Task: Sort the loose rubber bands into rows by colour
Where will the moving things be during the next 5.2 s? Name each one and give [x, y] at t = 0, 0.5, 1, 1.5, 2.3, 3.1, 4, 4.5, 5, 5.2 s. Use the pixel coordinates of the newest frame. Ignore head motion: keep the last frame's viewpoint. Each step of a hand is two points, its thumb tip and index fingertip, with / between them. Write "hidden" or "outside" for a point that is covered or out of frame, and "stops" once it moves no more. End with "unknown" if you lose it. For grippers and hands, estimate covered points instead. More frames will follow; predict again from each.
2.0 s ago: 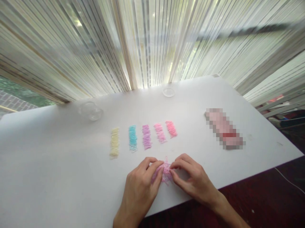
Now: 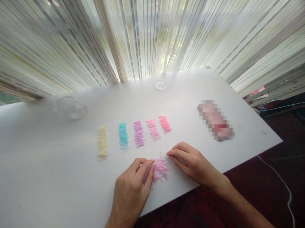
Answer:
pink rubber band: [161, 155] [161, 156] [165, 154] [169, 146] [172, 131] hidden hidden hidden hidden hidden
left hand: [153, 167]/[155, 162] [154, 166]/[156, 161] [159, 161]/[164, 152] [150, 158]/[154, 156] [134, 150]/[134, 146] [146, 162]/[149, 159] [142, 166]/[146, 164] [138, 166]/[143, 165] [139, 169]/[143, 166] [143, 168]/[147, 164]
right hand: [172, 156]/[166, 157] [168, 154]/[163, 156] [171, 153]/[167, 156] [173, 145]/[170, 147] [177, 130]/[174, 130] [162, 158]/[159, 159] [145, 145]/[145, 148] [162, 134]/[160, 136] [169, 141]/[164, 141] [171, 162]/[166, 163]

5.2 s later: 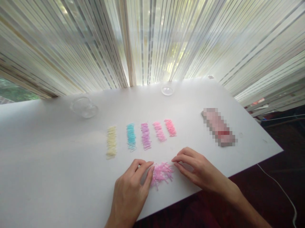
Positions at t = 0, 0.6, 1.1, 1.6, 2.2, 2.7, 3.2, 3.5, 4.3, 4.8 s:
left hand: [151, 167]/[154, 164] [153, 168]/[156, 166] [149, 170]/[153, 165] [150, 168]/[153, 165] [156, 171]/[159, 167] [144, 173]/[147, 170] [151, 168]/[154, 165] [152, 169]/[154, 167] [147, 169]/[150, 167] [148, 170]/[151, 167]
right hand: [176, 163]/[172, 164] [168, 162]/[168, 165] [151, 143]/[151, 146] [175, 174]/[175, 176] [170, 165]/[170, 168] [157, 147]/[158, 150] [174, 171]/[172, 171] [173, 170]/[170, 172] [176, 138]/[173, 140] [180, 147]/[176, 148]

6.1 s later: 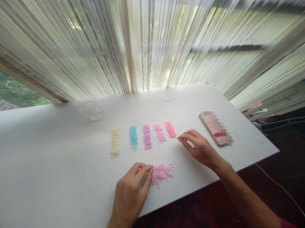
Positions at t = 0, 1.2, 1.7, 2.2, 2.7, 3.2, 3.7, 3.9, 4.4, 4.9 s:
left hand: [150, 170]/[154, 169] [150, 169]/[153, 167] [148, 169]/[151, 168] [149, 169]/[151, 167] [150, 168]/[152, 167] [149, 170]/[152, 168] [155, 173]/[156, 169] [157, 172]/[158, 173] [155, 173]/[158, 172] [153, 167]/[155, 165]
right hand: [181, 141]/[178, 142] [175, 169]/[173, 172] [178, 137]/[176, 140] [175, 162]/[172, 164] [180, 144]/[178, 146] [182, 138]/[178, 139] [167, 168]/[164, 168] [168, 168]/[165, 170] [173, 162]/[171, 164] [173, 155]/[173, 157]

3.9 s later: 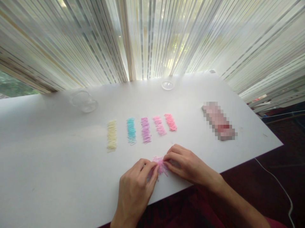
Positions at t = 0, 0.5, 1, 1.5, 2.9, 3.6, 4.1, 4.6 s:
light pink rubber band: hidden hidden hidden hidden [156, 156] [156, 155] [162, 129] hidden
left hand: [156, 167]/[157, 167] [154, 168]/[157, 167] [152, 162]/[154, 159] [149, 160]/[151, 157] [152, 157]/[154, 157] [152, 158]/[154, 158] [149, 158]/[152, 157] [149, 165]/[152, 160]
right hand: [167, 163]/[164, 164] [173, 157]/[171, 159] [173, 149]/[173, 151] [165, 132]/[163, 134] [161, 156]/[158, 158] [162, 158]/[158, 158] [166, 129]/[163, 131] [173, 153]/[167, 152]

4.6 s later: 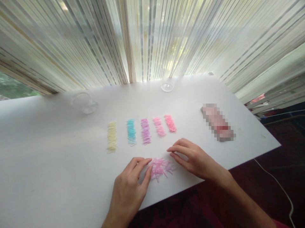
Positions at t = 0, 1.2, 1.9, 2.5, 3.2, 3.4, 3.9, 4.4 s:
left hand: [149, 167]/[152, 161] [158, 166]/[160, 163] [158, 164]/[160, 163] [159, 162]/[161, 161] [156, 160]/[156, 161] [154, 159]/[154, 161] [153, 157]/[152, 157] [153, 159]/[151, 155]
right hand: [173, 155]/[167, 153] [166, 161]/[164, 163] [165, 162]/[162, 164] [164, 162]/[162, 164] [179, 129]/[178, 132] [177, 129]/[176, 131] [156, 161]/[153, 158] [159, 156]/[157, 157]

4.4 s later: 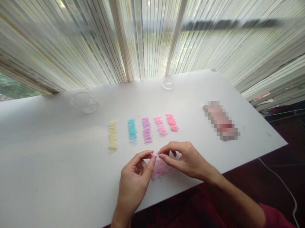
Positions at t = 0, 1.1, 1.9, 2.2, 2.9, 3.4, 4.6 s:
left hand: [155, 158]/[152, 154] [151, 157]/[150, 154] [153, 156]/[156, 153] [149, 159]/[151, 156] [151, 166]/[154, 162] [153, 166]/[156, 162] [152, 161]/[152, 159]
right hand: [161, 156]/[159, 157] [167, 132]/[165, 132] [164, 153]/[163, 155] [161, 147]/[160, 150] [169, 164]/[166, 164] [165, 168]/[165, 170] [161, 165]/[161, 166]

